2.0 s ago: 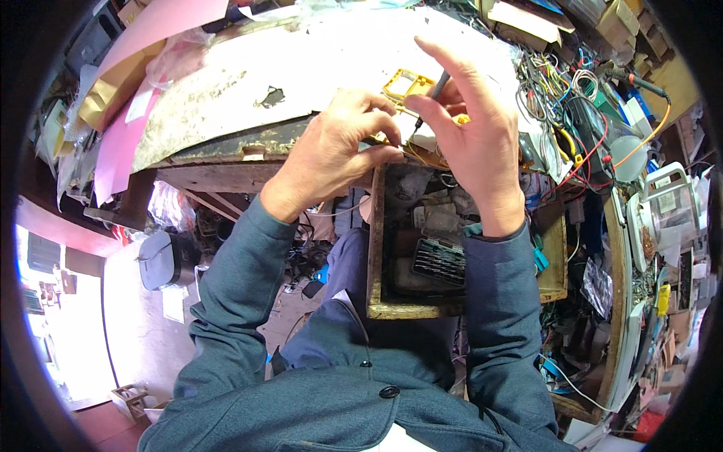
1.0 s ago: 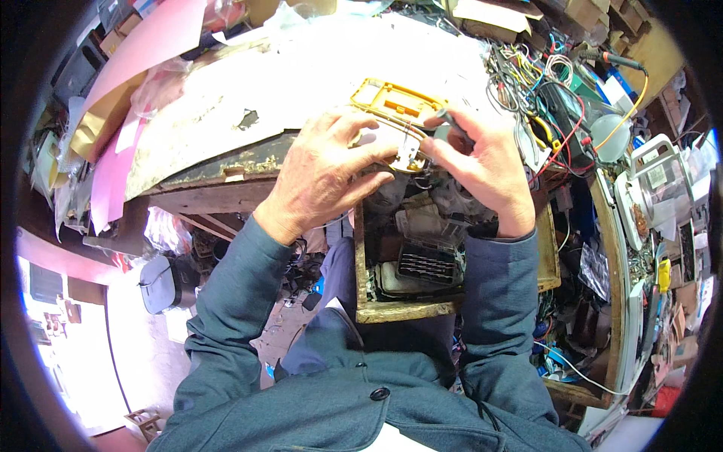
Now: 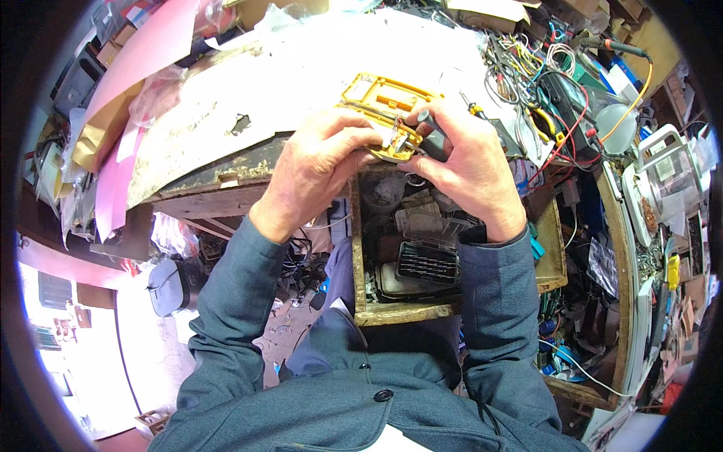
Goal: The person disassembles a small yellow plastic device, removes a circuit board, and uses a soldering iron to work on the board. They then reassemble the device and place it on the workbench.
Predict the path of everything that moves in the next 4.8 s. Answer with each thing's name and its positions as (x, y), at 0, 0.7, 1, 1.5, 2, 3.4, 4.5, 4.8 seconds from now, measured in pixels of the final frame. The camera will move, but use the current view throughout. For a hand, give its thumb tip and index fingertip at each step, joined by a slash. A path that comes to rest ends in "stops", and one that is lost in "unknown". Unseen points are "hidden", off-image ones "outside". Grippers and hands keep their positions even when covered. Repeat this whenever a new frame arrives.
yellow plastic device: (385, 115) (384, 116) (378, 118) (404, 150) (403, 158) (367, 111) (378, 118) (373, 118)
gray precision screwdriver: (427, 124) (423, 146) (446, 120) (334, 94) (318, 99) (397, 143) (433, 110) (426, 106)
left hand: (368, 160)/(379, 137) (367, 174)/(386, 149) (382, 175)/(391, 151) (378, 177)/(391, 159) (377, 176)/(388, 157) (381, 172)/(377, 155) (379, 171)/(384, 152) (377, 171)/(384, 153)
right hand: (405, 157)/(413, 115) (413, 176)/(401, 130) (419, 121)/(413, 108) (332, 104)/(341, 97) (305, 113)/(319, 102) (396, 153)/(402, 139) (416, 98)/(431, 50) (402, 110)/(427, 43)

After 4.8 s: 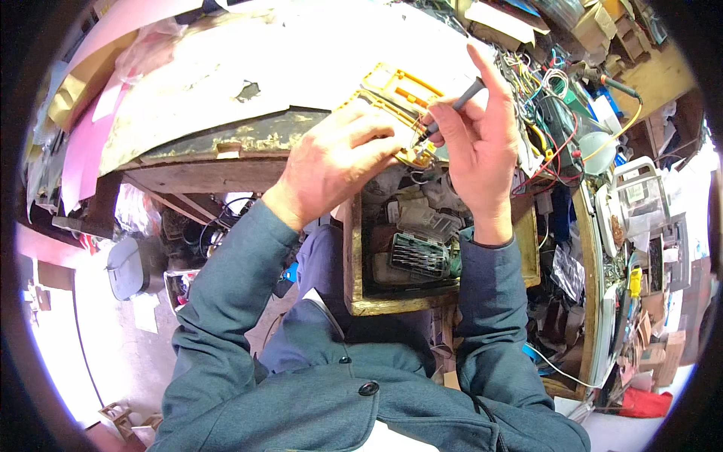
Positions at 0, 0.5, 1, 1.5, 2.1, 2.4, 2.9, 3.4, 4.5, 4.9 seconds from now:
yellow plastic device: (393, 108) (394, 108) (393, 109) (393, 107) (394, 106) (390, 105) (397, 128) (421, 151) (389, 104) (387, 104)
gray precision screwdriver: (454, 107) (446, 108) (442, 108) (434, 109) (433, 108) (429, 108) (373, 88) (333, 78) (420, 127) (423, 122)
right hand: (430, 107)/(466, 51) (425, 105)/(461, 51) (420, 106)/(450, 53) (407, 111)/(428, 51) (421, 112)/(430, 55) (411, 118)/(424, 56) (360, 66)/(354, 49) (333, 75)/(335, 75) (431, 127)/(426, 124) (427, 127)/(430, 120)

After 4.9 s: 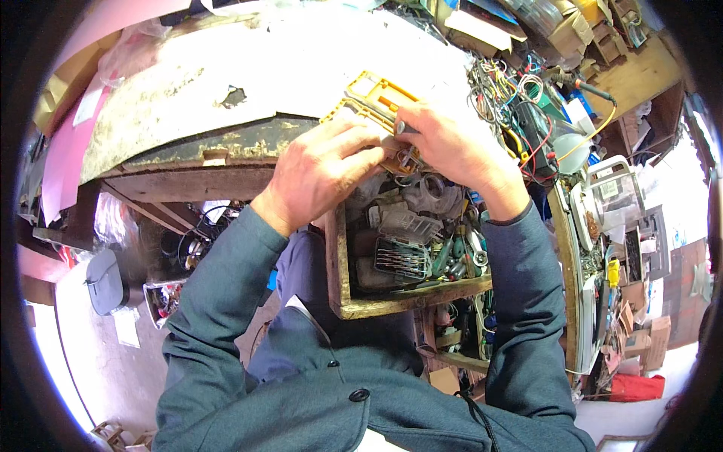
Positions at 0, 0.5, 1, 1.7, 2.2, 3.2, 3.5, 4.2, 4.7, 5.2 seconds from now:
gray precision screwdriver: (404, 129) (406, 129) (422, 119) (473, 109) (440, 115) (433, 108) (430, 108) stops
right hand: (408, 134)/(411, 127) (406, 137)/(411, 130) (402, 139)/(404, 131) (469, 75)/(445, 85) (440, 92)/(429, 107) (417, 111)/(437, 53) (413, 109)/(434, 52) (419, 110)/(427, 52) (418, 114)/(427, 52) (410, 113)/(424, 57)

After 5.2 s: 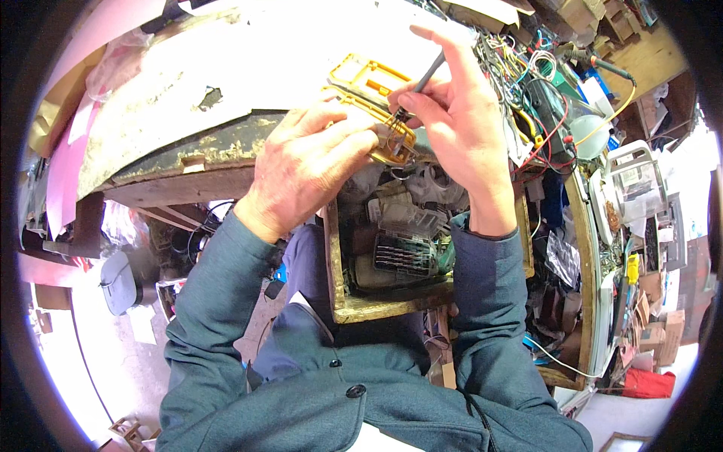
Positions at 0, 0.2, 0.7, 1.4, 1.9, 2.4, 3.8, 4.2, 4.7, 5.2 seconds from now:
gray precision screwdriver: (419, 87) (420, 85) (416, 88) (412, 101) (414, 104) (415, 100) (398, 83) (399, 82) (392, 77) (390, 76)
right hand: (402, 97)/(413, 31) (407, 96)/(413, 34) (398, 103)/(412, 26) (393, 119)/(416, 37) (397, 118)/(407, 45) (390, 115)/(413, 31) (380, 97)/(402, 28) (381, 97)/(404, 25) (381, 90)/(384, 19) (373, 92)/(378, 18)

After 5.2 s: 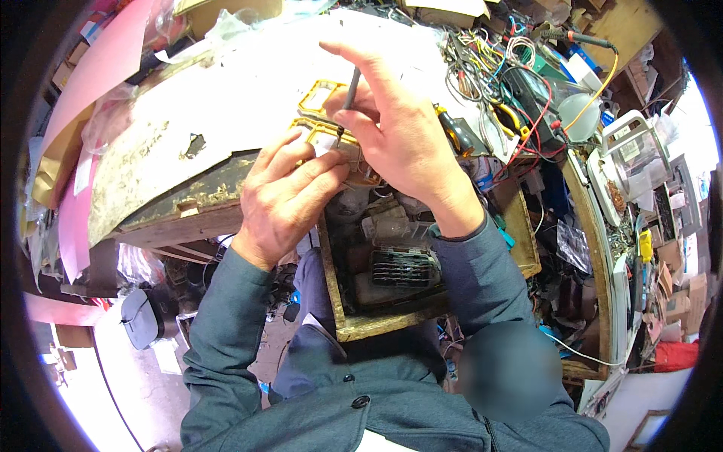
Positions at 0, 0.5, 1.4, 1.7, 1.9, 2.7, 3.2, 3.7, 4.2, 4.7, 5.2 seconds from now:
yellow plastic device: (328, 123) (317, 121) (319, 125) (319, 124) (320, 125) (315, 125) (340, 127) (343, 128) (355, 131) (360, 132) (367, 135)
gray precision screwdriver: (349, 99) (333, 101) (351, 103) (345, 106) (345, 108) (331, 112) (432, 79) (420, 107) (411, 109) stops
left hand: (331, 184)/(338, 170) (330, 186)/(337, 171) (337, 182)/(322, 158) (339, 182)/(322, 160) (338, 183)/(323, 162) (338, 183)/(322, 167) (338, 181)/(343, 156) (329, 171)/(333, 158) (358, 119)/(351, 104) (354, 112)/(349, 108) (363, 125)/(365, 121)
right hand: (338, 117)/(324, 46) (332, 116)/(312, 53) (339, 126)/(346, 50) (340, 129)/(338, 49) (342, 123)/(334, 50) (324, 129)/(306, 64) (424, 96)/(443, 51) (424, 116)/(429, 101) (404, 129)/(406, 116) (390, 138)/(386, 123) (391, 129)/(393, 115)

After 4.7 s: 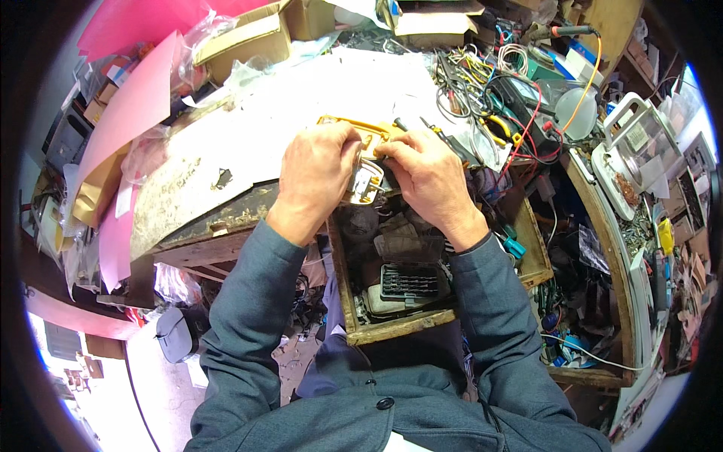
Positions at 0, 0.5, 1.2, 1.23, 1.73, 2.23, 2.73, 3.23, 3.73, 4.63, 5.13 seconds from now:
yellow plastic device: (361, 159) (366, 161) (347, 157) stops
blue spool of solder wire: hidden hidden hidden hidden hidden hidden hidden hidden (582, 247) (378, 252) (355, 264)
left hand: (355, 142)/(352, 139) (363, 153)/(364, 149) (353, 152)/(352, 145) (352, 153)/(350, 144) (425, 305)/(450, 280) (465, 308)/(484, 283) (469, 316)/(479, 295) (473, 314)/(481, 297) (481, 309)/(500, 277) (356, 227)/(366, 214) (348, 222)/(347, 223)
right hand: (390, 161)/(384, 149) (389, 154)/(387, 141) (393, 147)/(404, 147) (391, 147)/(404, 149) (520, 213)/(519, 224) (549, 238)/(550, 233) (508, 222)/(509, 199) (530, 210)/(546, 191) (586, 247)/(585, 243) (406, 267)/(374, 231) (379, 260)/(370, 239)

